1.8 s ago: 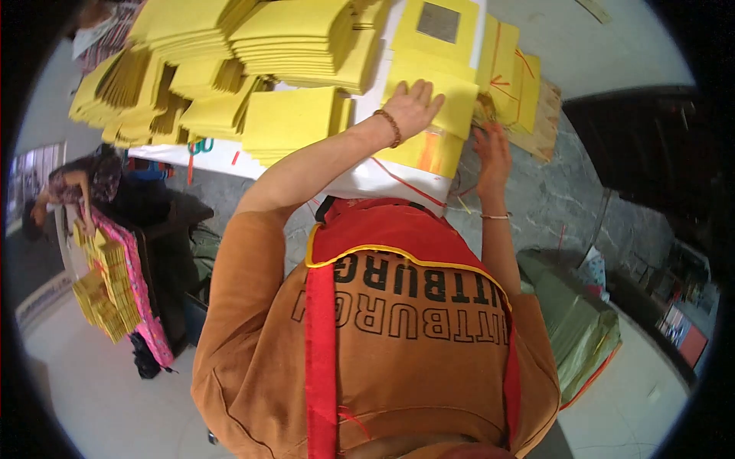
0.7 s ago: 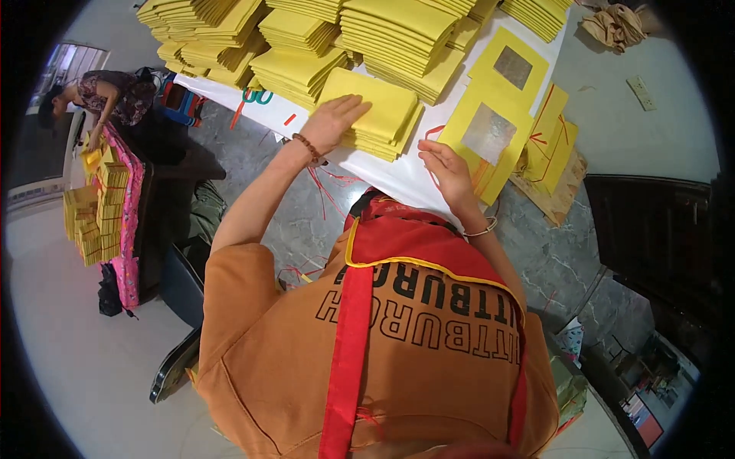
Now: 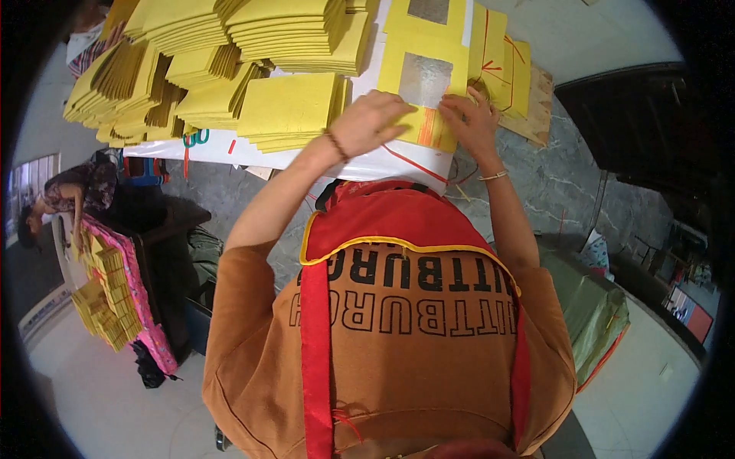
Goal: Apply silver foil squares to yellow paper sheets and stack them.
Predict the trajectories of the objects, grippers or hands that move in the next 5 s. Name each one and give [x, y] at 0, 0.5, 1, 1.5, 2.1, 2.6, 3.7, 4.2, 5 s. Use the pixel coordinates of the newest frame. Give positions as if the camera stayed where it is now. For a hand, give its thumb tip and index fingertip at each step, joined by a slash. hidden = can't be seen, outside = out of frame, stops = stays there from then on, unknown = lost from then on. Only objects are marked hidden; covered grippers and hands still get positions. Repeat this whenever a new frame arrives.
yellow paper packet with silver foil: [423, 90] [432, 80] [430, 81] [429, 79] [433, 82] [442, 75] [436, 65] [431, 71] [430, 79]
left hand: [403, 133]/[412, 109] [415, 114]/[411, 114] [412, 108]/[407, 110] [407, 108]/[404, 112] [391, 91]/[402, 84] [403, 74]/[392, 75] [428, 80]/[428, 56] [436, 104]/[440, 71] [411, 96]/[438, 72]
right hand: [445, 110]/[447, 99] [466, 108]/[446, 113] [465, 105]/[446, 104] [466, 107]/[449, 102] [449, 119]/[454, 99] [458, 106]/[457, 97] [452, 98]/[458, 87] [427, 127]/[443, 99] [486, 113]/[480, 105]

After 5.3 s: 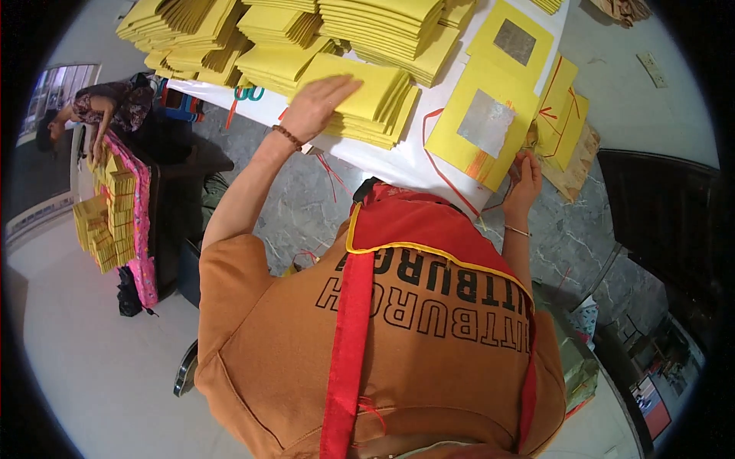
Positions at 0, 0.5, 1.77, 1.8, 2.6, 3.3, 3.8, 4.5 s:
yellow paper packet with silver foil: [482, 126] [482, 126] [495, 128] [495, 128] [494, 125] [511, 121] [504, 111] [507, 108]
left hand: [326, 103]/[359, 82] [344, 131]/[375, 98] [462, 149]/[457, 146] [462, 148]/[457, 145] [422, 134]/[466, 114] [461, 118]/[450, 115] [463, 100]/[445, 99] [498, 130]/[505, 107]
right hand: [528, 160]/[526, 151] [524, 161]/[522, 152] [495, 161]/[498, 155] [495, 160]/[498, 155] [495, 161]/[501, 150] [514, 156]/[513, 145] [509, 136]/[522, 127] [507, 135]/[520, 126]

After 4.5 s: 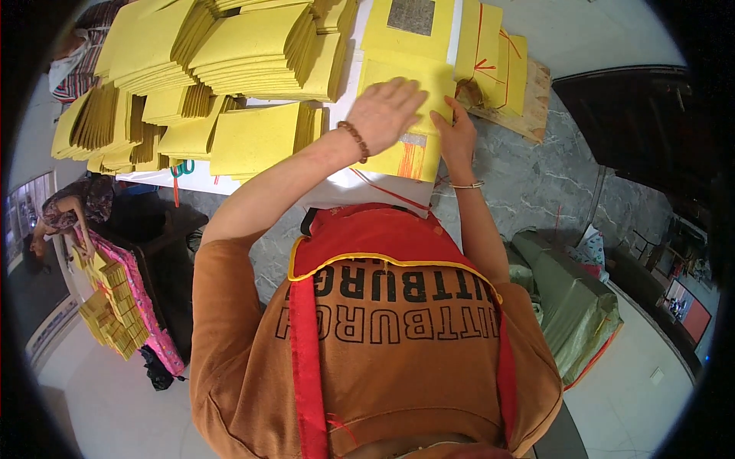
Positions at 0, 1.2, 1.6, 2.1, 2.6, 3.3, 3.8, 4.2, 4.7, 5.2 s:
yellow paper packet with silver foil: [408, 99] [407, 89] [329, 76] [272, 126] hidden hidden hidden hidden hidden hidden
stack of folded yellow paper: [264, 143] [264, 143] [264, 143] [268, 149] [272, 148] [280, 182] [290, 169] [289, 183] [277, 187] [261, 172]
left hand: [416, 117]/[417, 89] [406, 121]/[422, 95] [291, 121]/[306, 90] [267, 164]/[252, 133] [250, 158]/[255, 151] [261, 207]/[255, 171] [282, 210]/[252, 152] [292, 207]/[256, 164] [290, 204]/[261, 161] [222, 199]/[214, 145]
right hand: [433, 114]/[446, 99] [468, 116]/[454, 104] [423, 125]/[408, 112] [297, 129]/[299, 113] [299, 143]/[307, 118] [324, 182]/[333, 132] [332, 207]/[329, 138] [321, 212]/[335, 129] [300, 226]/[252, 174] [292, 181]/[287, 108]

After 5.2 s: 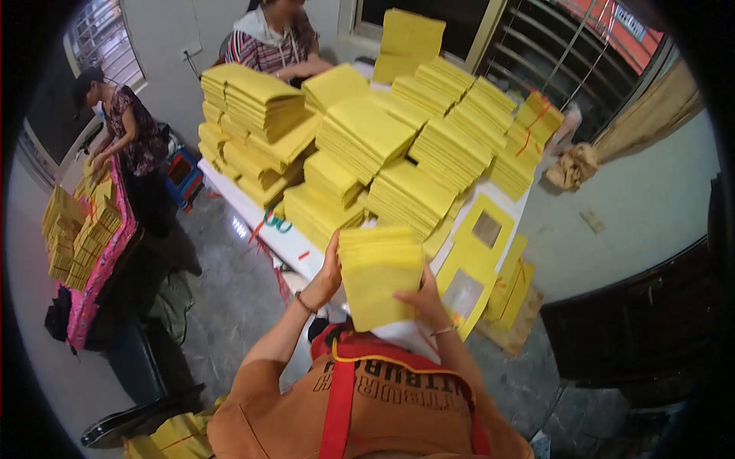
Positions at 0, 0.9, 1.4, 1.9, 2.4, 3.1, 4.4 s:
stack of folded yellow paper: [381, 275] [382, 273] [383, 279] [381, 276] [384, 273] [386, 278] [359, 274]
left hand: [342, 271]/[337, 230] [366, 288]/[355, 250] [365, 330]/[337, 250] [369, 322]/[343, 245] [374, 301]/[352, 240] [368, 312]/[356, 255] [334, 285]/[316, 231]

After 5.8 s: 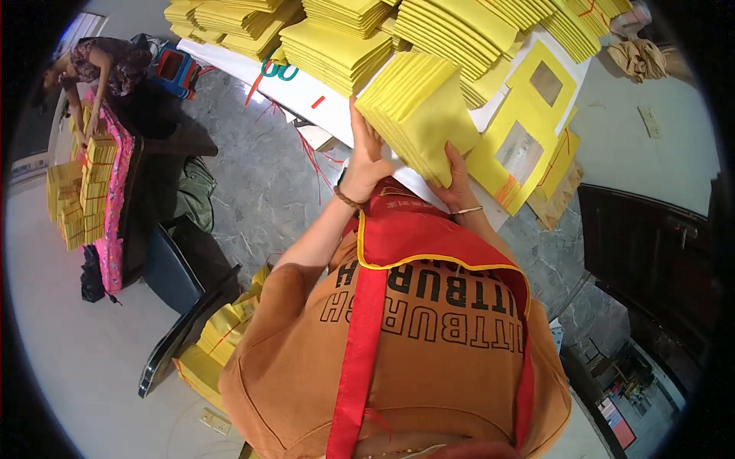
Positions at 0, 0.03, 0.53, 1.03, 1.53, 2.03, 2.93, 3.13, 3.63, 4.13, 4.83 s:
stack of folded yellow paper: [418, 115] [417, 115] [441, 123] [474, 150] [465, 152] [459, 155] [460, 155] [457, 154] [456, 155] [442, 142] [418, 136]
left hand: [400, 152]/[352, 93] [410, 157]/[355, 93] [429, 142]/[371, 67] [462, 140]/[443, 84] [458, 141]/[446, 94] [456, 148]/[443, 96] [451, 146]/[457, 133] [451, 147]/[454, 131] [450, 150]/[452, 131] [440, 140]/[421, 115] [399, 119]/[392, 113]
right hand: [445, 144]/[428, 132] [444, 144]/[428, 133] [499, 157]/[489, 108] [485, 143]/[470, 118] [470, 138]/[445, 118] [482, 135]/[449, 116] [480, 137]/[448, 119] [478, 135]/[445, 118] [472, 135]/[441, 122] [462, 144]/[435, 129] [427, 129]/[439, 114]

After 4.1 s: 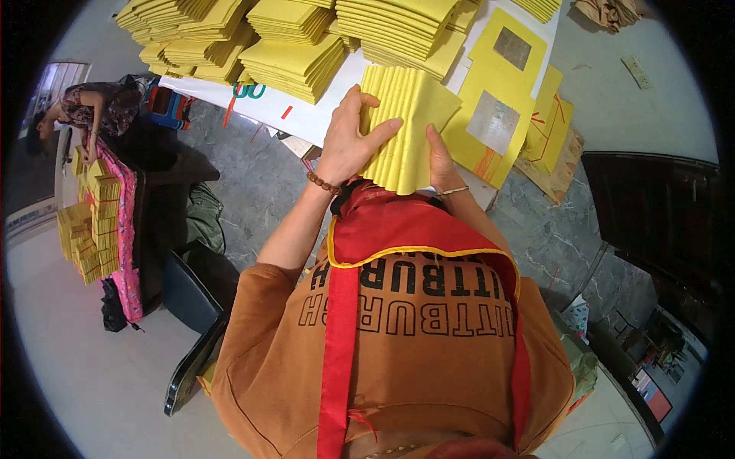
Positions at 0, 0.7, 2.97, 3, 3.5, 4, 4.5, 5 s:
stack of folded yellow paper: [405, 126] [384, 126] [401, 117] [403, 119] [408, 122] [407, 128] [403, 113] [403, 118]
left hand: [396, 123]/[376, 104] [360, 112]/[354, 108] [387, 163]/[351, 81] [385, 165]/[351, 85] [388, 176]/[360, 91] [387, 169]/[364, 97] [388, 154]/[366, 102] [395, 145]/[369, 90]
right hand: [429, 124]/[403, 116] [390, 117]/[404, 100] [406, 156]/[422, 111] [405, 163]/[420, 114] [409, 165]/[446, 89] [398, 161]/[437, 94] [400, 149]/[425, 94] [415, 131]/[432, 78]

